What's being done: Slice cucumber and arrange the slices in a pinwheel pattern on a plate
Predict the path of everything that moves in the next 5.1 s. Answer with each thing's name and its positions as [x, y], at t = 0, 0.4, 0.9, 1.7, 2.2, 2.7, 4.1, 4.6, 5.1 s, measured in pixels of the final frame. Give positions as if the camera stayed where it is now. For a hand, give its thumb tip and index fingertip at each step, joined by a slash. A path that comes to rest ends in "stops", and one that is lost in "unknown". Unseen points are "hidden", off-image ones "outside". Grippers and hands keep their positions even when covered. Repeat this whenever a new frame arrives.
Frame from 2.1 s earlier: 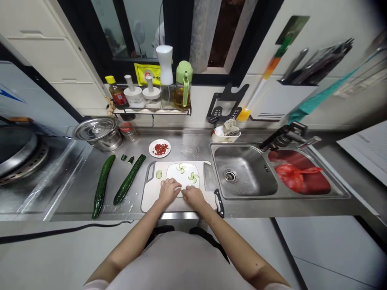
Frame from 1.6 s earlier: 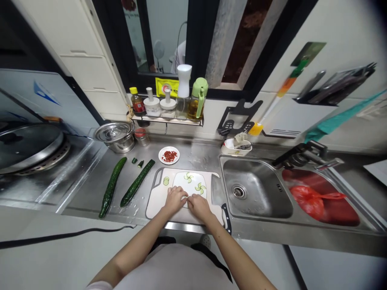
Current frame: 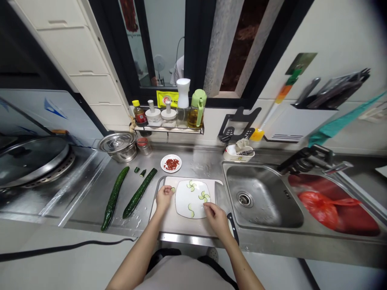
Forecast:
thin cucumber slice: [171, 189] [186, 191] [188, 192] [190, 192] [191, 193] [191, 193] [190, 205] [190, 209] [190, 209]
right hand: [206, 206]/[203, 205] [194, 191]/[192, 190] [191, 190]/[191, 193] [193, 191]/[193, 193] [193, 194]/[193, 197] [193, 193]/[193, 196] [192, 203]/[192, 205] [194, 207]/[192, 207] [194, 207]/[192, 208]

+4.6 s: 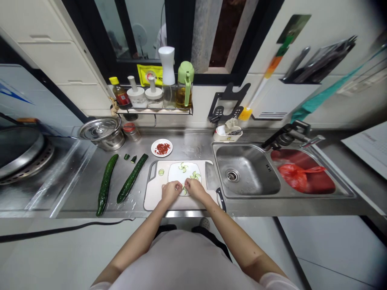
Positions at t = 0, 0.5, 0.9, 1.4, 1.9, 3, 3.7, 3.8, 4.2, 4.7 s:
left hand: [180, 188]/[182, 188] [180, 188]/[182, 189] [180, 188]/[181, 188] [181, 187]/[180, 188] [183, 187]/[181, 187] [184, 186]/[180, 187] [183, 187]/[181, 187] [183, 187]/[181, 187] [182, 186]/[182, 188] [174, 178]/[173, 179]
right hand: [187, 185]/[185, 186] [187, 185]/[186, 186] [186, 186]/[186, 186] [188, 184]/[188, 184] [189, 186]/[190, 185] [187, 185]/[189, 183] [197, 180]/[197, 183] [198, 180]/[197, 182] [197, 181]/[196, 183] [202, 180]/[201, 182]

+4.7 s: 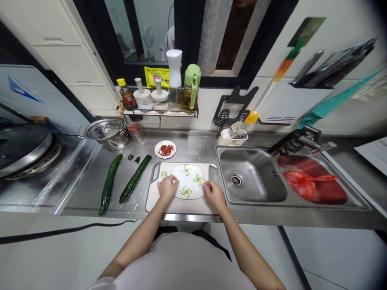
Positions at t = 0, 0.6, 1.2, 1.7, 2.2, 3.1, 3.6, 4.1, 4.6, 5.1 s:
thin cucumber slice: [164, 174] [164, 174] [164, 173] [177, 175] [179, 174] [180, 175] [180, 175] [178, 175] [177, 178] [176, 178]
left hand: [176, 181]/[176, 181] [164, 175]/[162, 174] [163, 175]/[163, 174] [176, 174]/[174, 170] [178, 171]/[176, 172] [180, 173]/[178, 176] [180, 174]/[177, 172] [178, 173]/[176, 168] [174, 176]/[176, 171] [174, 176]/[175, 172]
right hand: [205, 184]/[204, 186] [204, 185]/[204, 186] [204, 185]/[203, 188] [191, 176]/[190, 175] [182, 172]/[182, 174] [182, 175]/[182, 176] [181, 175]/[182, 177] [179, 176]/[180, 177] [177, 179]/[178, 180] [177, 178]/[177, 180]

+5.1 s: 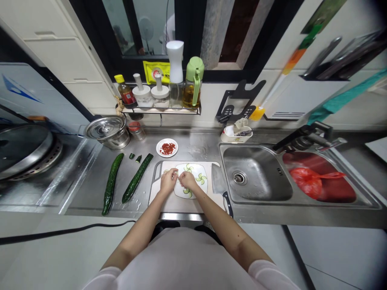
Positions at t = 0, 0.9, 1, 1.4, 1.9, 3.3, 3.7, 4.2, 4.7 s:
left hand: [176, 175]/[177, 171] [175, 175]/[177, 173] [175, 175]/[177, 173] [175, 175]/[177, 173] [175, 175]/[177, 172] [176, 175]/[178, 172] [176, 175]/[178, 172] [170, 172]/[171, 168] [166, 173]/[164, 171]
right hand: [180, 177]/[179, 180] [180, 179]/[179, 180] [180, 179]/[179, 180] [180, 180]/[179, 181] [180, 179]/[179, 180] [181, 181]/[180, 180] [181, 180]/[180, 180] [186, 176]/[185, 174] [196, 179]/[194, 178]

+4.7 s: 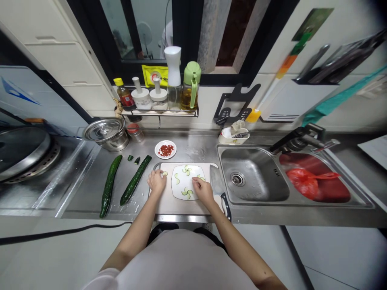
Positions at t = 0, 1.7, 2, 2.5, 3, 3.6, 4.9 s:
thin cucumber slice: [164, 173] [166, 172] [177, 173] [180, 175] [181, 175] [181, 177] [177, 177]
left hand: [164, 175]/[163, 173] [166, 173]/[165, 168] [176, 173]/[174, 166] [174, 167]/[177, 182] [181, 174]/[180, 176] [181, 173]/[177, 173] [175, 176]/[173, 175]
right hand: [194, 181]/[192, 179] [196, 184]/[192, 183] [187, 175]/[186, 172] [183, 173]/[183, 175] [184, 175]/[183, 176] [183, 175]/[184, 177] [180, 175]/[181, 175]

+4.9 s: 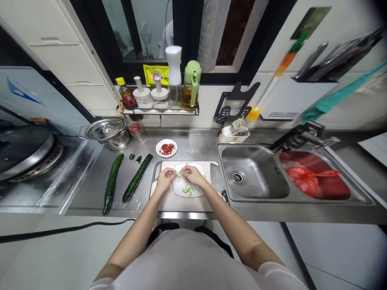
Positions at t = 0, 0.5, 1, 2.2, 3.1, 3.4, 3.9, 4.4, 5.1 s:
right hand: [181, 173]/[182, 173] [181, 173]/[180, 174] [181, 173]/[180, 174] [181, 173]/[181, 173] [183, 174]/[185, 174] [186, 170]/[187, 171] [202, 175]/[206, 172] [202, 175]/[205, 173] [206, 174]/[208, 173]

